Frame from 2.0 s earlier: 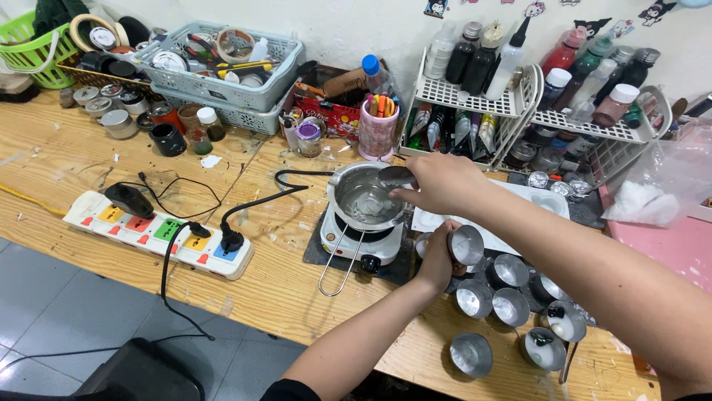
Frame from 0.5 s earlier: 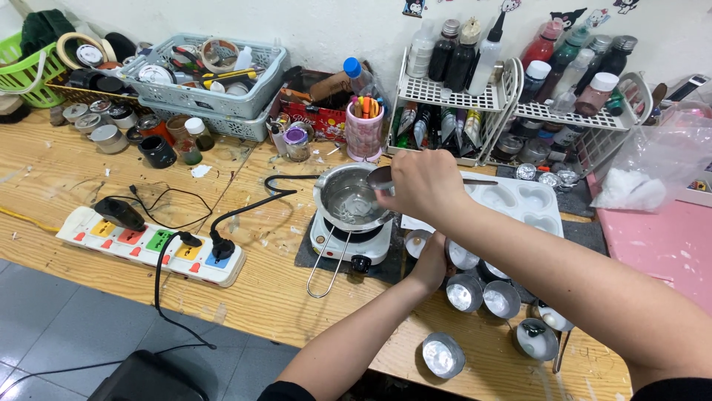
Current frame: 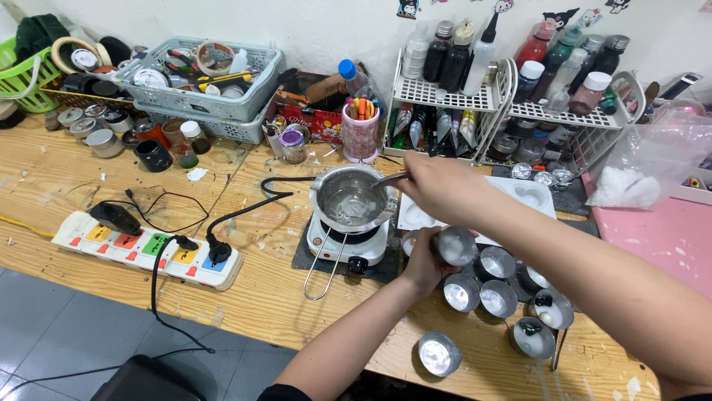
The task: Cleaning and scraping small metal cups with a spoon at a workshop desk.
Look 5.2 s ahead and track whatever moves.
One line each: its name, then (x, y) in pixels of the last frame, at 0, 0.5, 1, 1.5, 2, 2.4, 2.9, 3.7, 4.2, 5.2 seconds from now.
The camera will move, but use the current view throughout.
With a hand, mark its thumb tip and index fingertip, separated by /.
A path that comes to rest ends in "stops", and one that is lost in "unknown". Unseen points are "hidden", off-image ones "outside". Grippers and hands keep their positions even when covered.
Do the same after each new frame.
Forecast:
metal spoon: (400, 176) (474, 241) (464, 243) (459, 250) (459, 253) (462, 258) (459, 260) (496, 250) (478, 239) (492, 261)
small metal cup: (455, 245) (450, 241) (450, 240) (450, 249) (452, 253) (458, 259) (455, 256) (465, 245) (469, 256) (458, 247)
small metal cup: (439, 354) (439, 354) (439, 354) (439, 354) (439, 354) (439, 354) (439, 354) (439, 354) (439, 354) (553, 278)
left hand: (435, 223)/(458, 239) (427, 216)/(458, 227) (427, 223)/(455, 225) (426, 226)/(455, 234) (443, 228)/(469, 243) (443, 230)/(466, 248) (446, 237)/(459, 257) (441, 220)/(476, 250) (473, 232)/(479, 232) (450, 219)/(467, 229)
right hand: (395, 186)/(414, 171) (484, 249)/(492, 244) (490, 260)/(493, 255) (483, 269)/(479, 265) (480, 271)/(482, 270) (483, 276)/(477, 274) (485, 281)/(482, 278) (489, 254)/(489, 250) (489, 266)/(489, 227) (539, 306)/(542, 294)

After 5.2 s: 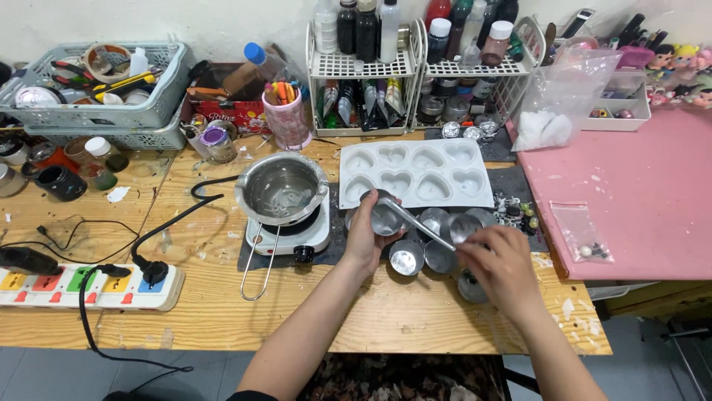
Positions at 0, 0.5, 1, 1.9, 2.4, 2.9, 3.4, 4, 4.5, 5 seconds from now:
metal spoon: (418, 224) (419, 228) (415, 213) (401, 223) (403, 219) (394, 217) (319, 156) (328, 154) (403, 221) (392, 228)
small metal cup: (385, 217) (388, 219) (391, 221) (397, 225) (393, 227) (384, 216) (393, 219) (388, 214) (394, 224) (391, 227)
small metal cup: (464, 229) (435, 216) stops
left hand: (372, 192)/(391, 198) (375, 194)/(393, 200) (376, 194)/(397, 200) (383, 202)/(399, 208) (372, 207)/(391, 214) (360, 201)/(379, 204) (364, 201)/(386, 208) (364, 196)/(397, 200) (374, 201)/(397, 209) (373, 203)/(394, 216)
right hand: (462, 257)/(462, 245) (443, 239)/(441, 220) (426, 230)/(422, 210) (430, 236)/(416, 213) (413, 231)/(417, 233) (391, 216)/(404, 237) (297, 164)/(339, 166) (332, 155)/(338, 153) (437, 232)/(429, 221) (421, 242)/(409, 227)

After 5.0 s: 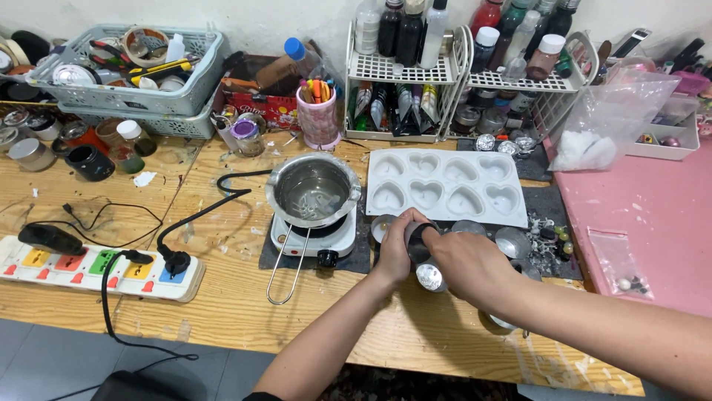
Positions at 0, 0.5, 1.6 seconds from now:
metal spoon: (423, 243) (461, 255) (344, 164)
left hand: (404, 214)/(425, 230) (409, 221)/(428, 227) (393, 206)/(414, 207)
right hand: (452, 261)/(441, 243) (429, 249)/(440, 263) (321, 179)/(370, 174)

